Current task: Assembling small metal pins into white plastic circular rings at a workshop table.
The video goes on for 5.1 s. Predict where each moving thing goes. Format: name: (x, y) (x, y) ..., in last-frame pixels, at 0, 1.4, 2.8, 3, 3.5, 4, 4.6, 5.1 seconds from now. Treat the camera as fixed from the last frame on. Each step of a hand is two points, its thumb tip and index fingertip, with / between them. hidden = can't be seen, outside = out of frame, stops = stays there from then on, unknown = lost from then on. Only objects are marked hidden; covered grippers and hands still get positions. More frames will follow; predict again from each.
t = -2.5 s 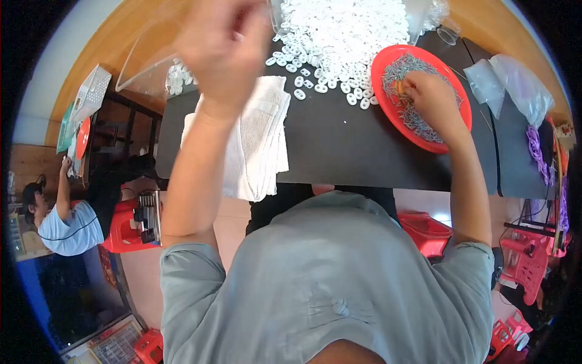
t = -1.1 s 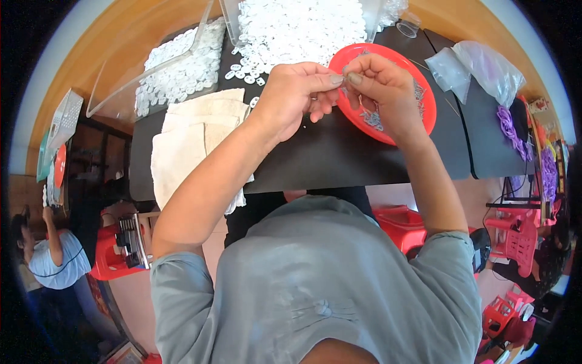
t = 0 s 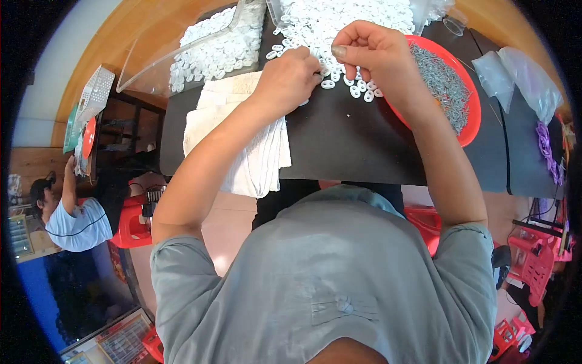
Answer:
left hand: (316, 75)/(315, 70) (327, 48)/(334, 53) (329, 47)/(328, 47) (329, 47)/(328, 47) (328, 48)/(328, 50) (324, 49)/(324, 50) (326, 48)/(326, 47) (329, 50)/(331, 55)

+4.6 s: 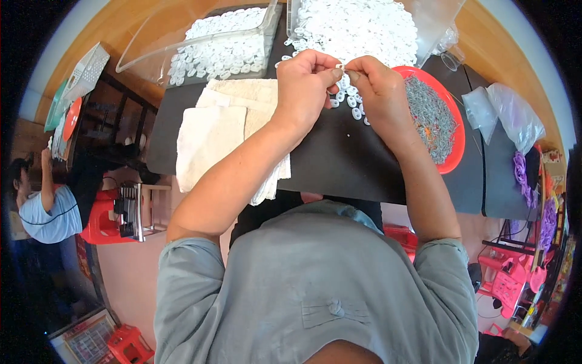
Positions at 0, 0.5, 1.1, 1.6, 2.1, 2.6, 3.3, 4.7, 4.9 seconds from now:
white plastic oval ring: (340, 66) (345, 73) hidden hidden hidden (331, 57) (332, 57) (347, 63) (350, 62)
white plastic oval ring: hidden hidden hidden hidden (333, 101) hidden hidden (352, 63) (357, 62)
left hand: (340, 70)/(339, 68) (341, 71)/(341, 76) (338, 73)/(336, 80) (330, 67)/(329, 74) (318, 52)/(320, 56) (324, 51)/(332, 54) (323, 54)/(332, 56) (341, 64)/(341, 66) (350, 67)/(349, 60)
right hand: (353, 72)/(352, 69) (355, 71)/(357, 70) (349, 76)/(350, 75) (341, 72)/(342, 72) (337, 103)/(339, 98) (319, 89)/(316, 82) (319, 96)/(319, 86) (357, 67)/(350, 65) (363, 66)/(357, 69)

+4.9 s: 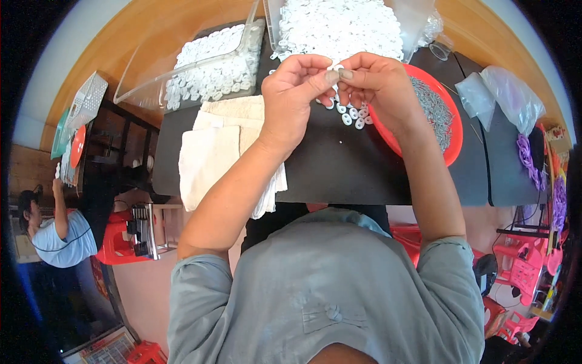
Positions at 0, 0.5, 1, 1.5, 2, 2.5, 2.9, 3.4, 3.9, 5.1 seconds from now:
white plastic oval ring: (332, 69) (338, 87) (333, 87) (334, 89) (333, 90) (327, 90) (279, 50) hidden hidden hidden
white plastic oval ring: (338, 68) (343, 83) (339, 83) (338, 84) (334, 90) (327, 90) (281, 50) hidden hidden hidden
left hand: (331, 74)/(331, 67) (345, 94)/(343, 77) (342, 95)/(339, 75) (344, 97)/(338, 76) (346, 101)/(334, 83) (341, 99)/(328, 85) (290, 52)/(272, 42) (297, 93)/(294, 83) (314, 105)/(308, 96) (397, 96)/(397, 107)
right hand: (345, 70)/(340, 75) (351, 81)/(349, 88) (347, 81)/(346, 92) (347, 79)/(349, 93) (341, 83)/(343, 100) (340, 82)/(338, 100) (374, 78)/(375, 73) (408, 102)/(412, 99) (412, 96)/(408, 88) (409, 95)/(406, 79)

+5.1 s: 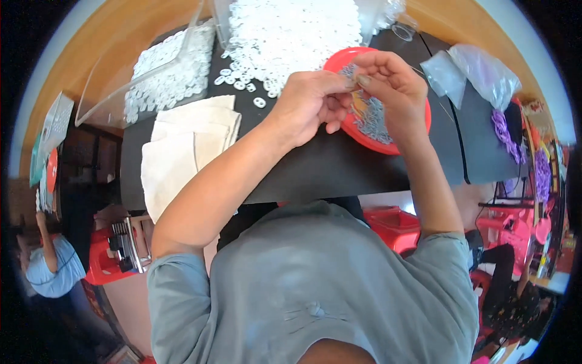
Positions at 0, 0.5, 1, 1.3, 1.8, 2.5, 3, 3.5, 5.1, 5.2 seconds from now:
small metal pin: (355, 82) hidden hidden hidden (346, 86) hidden hidden (358, 91) (333, 80) (345, 81)
left hand: (345, 80)/(347, 91) (328, 78)/(329, 91) (319, 76)/(325, 87) (336, 84)/(337, 96) (345, 89)/(344, 98) (324, 75)/(325, 79) (328, 78)/(328, 84) (353, 93)/(354, 101) (328, 80)/(327, 87) (341, 81)/(339, 87)
right hand: (359, 78)/(354, 61) (334, 82)/(333, 71) (329, 85)/(328, 73) (347, 88)/(347, 75) (355, 84)/(356, 73) (385, 97)/(385, 84) (380, 95)/(379, 90) (365, 88)/(361, 82) (341, 82)/(337, 81) (351, 84)/(348, 82)

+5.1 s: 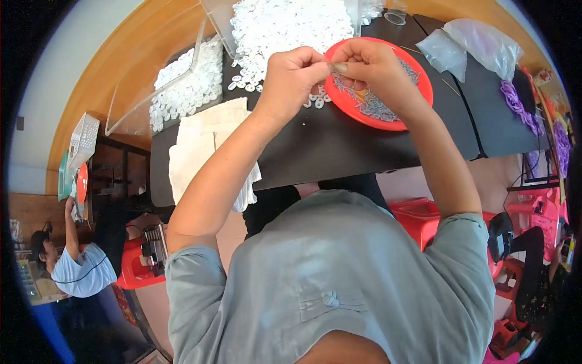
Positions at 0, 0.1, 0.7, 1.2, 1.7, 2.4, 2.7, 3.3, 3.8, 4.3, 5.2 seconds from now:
small metal pin: (332, 67) (344, 67) (347, 69) (350, 74) hidden hidden hidden hidden hidden hidden hidden
left hand: (327, 67)/(328, 74) (339, 67)/(339, 73) (344, 66)/(346, 71) (346, 74)/(346, 77) (346, 83)/(344, 81) (347, 81)/(346, 80) (347, 77)/(346, 79) (355, 74)/(354, 81) (353, 76)/(353, 84) (293, 62)/(293, 68) (305, 71)/(303, 72)
right hand: (340, 68)/(337, 68) (350, 69)/(347, 68) (355, 70)/(353, 69) (355, 72)/(355, 71) (391, 71)/(389, 58) (380, 65)/(380, 63) (373, 69)/(375, 71) (361, 72)/(358, 70) (369, 72)/(361, 62) (320, 51)/(320, 49) (320, 48)/(317, 47)

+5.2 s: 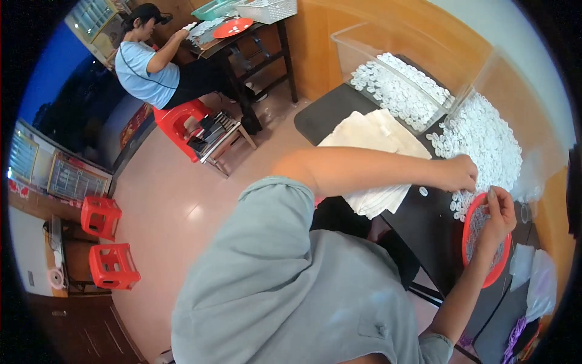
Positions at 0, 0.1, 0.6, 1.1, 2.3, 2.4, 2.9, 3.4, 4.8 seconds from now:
white plastic oval ring: hidden hidden (493, 195) hidden (473, 181) (474, 183) (472, 182) hidden (470, 170)
left hand: (469, 189)/(465, 186) (478, 197)/(474, 199) (491, 192)/(490, 201) (481, 193)/(480, 201) (473, 178)/(470, 184) (473, 180)/(470, 185) (472, 182)/(468, 185) (468, 176)/(464, 179) (471, 170)/(465, 175)
right hand: (489, 191)/(489, 188) (492, 192)/(492, 188) (501, 193)/(498, 185) (489, 196)/(489, 192) (477, 188)/(474, 188) (476, 188)/(474, 189) (476, 188)/(474, 188) (470, 183)/(469, 183) (481, 176)/(475, 177)

